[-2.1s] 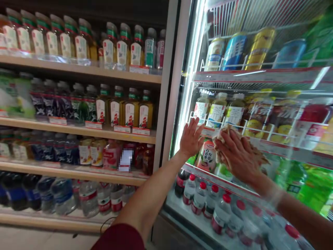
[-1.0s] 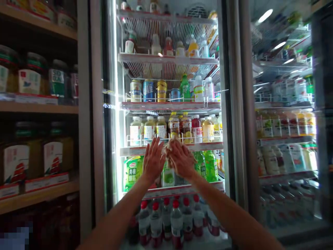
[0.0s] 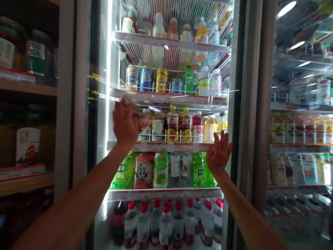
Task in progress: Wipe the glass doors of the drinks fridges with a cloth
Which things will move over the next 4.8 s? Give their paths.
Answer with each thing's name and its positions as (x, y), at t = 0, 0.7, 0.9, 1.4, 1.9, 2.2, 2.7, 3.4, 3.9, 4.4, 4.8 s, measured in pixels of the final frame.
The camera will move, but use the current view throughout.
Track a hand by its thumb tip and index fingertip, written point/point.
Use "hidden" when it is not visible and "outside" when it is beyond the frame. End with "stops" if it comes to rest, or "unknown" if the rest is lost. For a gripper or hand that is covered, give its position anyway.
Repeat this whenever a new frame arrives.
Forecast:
patterned beige cloth: (134, 115) (149, 125) (128, 131) (97, 127) (133, 153) (100, 149) (121, 163) (130, 165) (110, 137) (145, 158) (146, 153)
left hand: (145, 118)/(142, 107) (154, 132)/(152, 118) (136, 135)/(135, 122) (122, 136)/(114, 122) (140, 159)/(138, 145) (124, 157)/(117, 143) (133, 171)/(132, 158) (137, 173)/(139, 161) (133, 151)/(129, 137) (151, 165)/(154, 153) (152, 158)/(153, 145)
right hand: (210, 145)/(215, 132) (187, 137)/(194, 123) (175, 136)/(181, 121) (176, 138)/(181, 123) (174, 145)/(179, 129) (174, 150)/(177, 135) (175, 154)/(177, 139) (175, 161)/(177, 146) unknown

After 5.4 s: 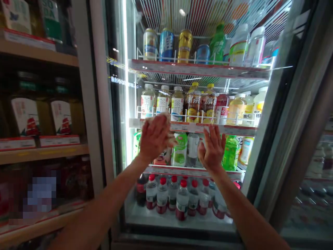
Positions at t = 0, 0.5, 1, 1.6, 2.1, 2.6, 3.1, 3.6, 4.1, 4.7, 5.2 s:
patterned beige cloth: (163, 131) (143, 113) (160, 121) (171, 132) (142, 111) (175, 123) (185, 112) (179, 116) (199, 122) (222, 130) (238, 128)
left hand: (168, 137)/(171, 123) (162, 124)/(158, 110) (171, 134)/(174, 120) (173, 136)/(178, 123) (155, 124)/(153, 109) (158, 126)/(159, 109) (151, 126)/(151, 117) (167, 137)/(166, 123) (169, 138)/(168, 123) (169, 140)/(168, 125) (169, 141)/(168, 126)
right hand: (201, 143)/(205, 129) (201, 143)/(206, 129) (202, 143)/(206, 129) (202, 144)/(205, 129) (203, 145)/(206, 131) (167, 147)/(164, 131) (195, 122)/(186, 113) (179, 133)/(172, 122) (197, 136)/(193, 123) (213, 141)/(211, 133) (233, 135)/(243, 122)

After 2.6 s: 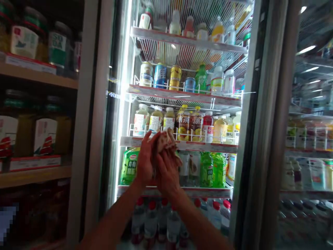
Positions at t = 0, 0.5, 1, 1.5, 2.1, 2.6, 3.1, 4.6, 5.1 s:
patterned beige cloth: (167, 144) (176, 134) (171, 136) (189, 142) (209, 149) (221, 148) (226, 142) (199, 154) (199, 142)
left hand: (151, 148)/(152, 132) (144, 147)/(145, 138) (159, 157)/(158, 143) (161, 158)/(160, 144) (161, 159)/(160, 145) (161, 160)/(160, 146) (161, 160)/(160, 146) (160, 162)/(161, 148) (160, 162)/(160, 148)
right hand: (159, 167)/(157, 152) (184, 144)/(177, 135) (170, 152)/(164, 142) (187, 155)/(183, 144) (202, 160)/(199, 152) (217, 154)/(224, 143) (214, 154)/(219, 140) (199, 163)/(202, 151) (192, 154)/(191, 141)

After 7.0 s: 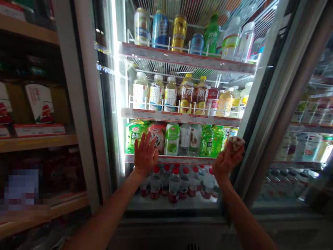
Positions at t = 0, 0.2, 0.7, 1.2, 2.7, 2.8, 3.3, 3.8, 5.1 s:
patterned beige cloth: (235, 146) (178, 152) (171, 161) (153, 160) (192, 132) (183, 151) (195, 158) (244, 141) (180, 96)
left hand: (156, 149)/(156, 137) (157, 150)/(156, 137) (155, 152)/(156, 140) (132, 164)/(131, 153) (156, 154)/(158, 141) (160, 153)/(162, 141) (169, 145)/(173, 135) (173, 131)/(178, 117) (155, 107)/(155, 88)
right hand: (215, 154)/(224, 143) (182, 162)/(180, 151) (178, 166)/(171, 158) (159, 165)/(150, 159) (186, 151)/(183, 141) (185, 161)/(179, 153) (200, 161)/(193, 152) (235, 145)/(241, 134) (186, 109)/(182, 92)

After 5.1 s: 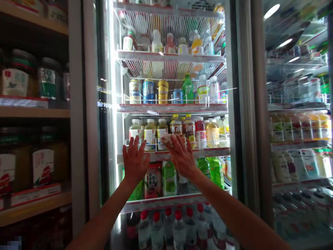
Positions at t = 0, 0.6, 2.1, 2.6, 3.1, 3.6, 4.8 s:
patterned beige cloth: (170, 142) (181, 126) (117, 118) (117, 128) (123, 135) (128, 140) (174, 153)
left hand: (149, 155)/(147, 141) (188, 133)/(185, 122) (132, 123)/(129, 112) (128, 133)/(126, 122) (133, 141)/(132, 130) (134, 145)/(134, 133) (168, 159)/(176, 153)
right hand: (176, 151)/(171, 139) (189, 150)/(185, 137) (205, 132)/(209, 120) stops

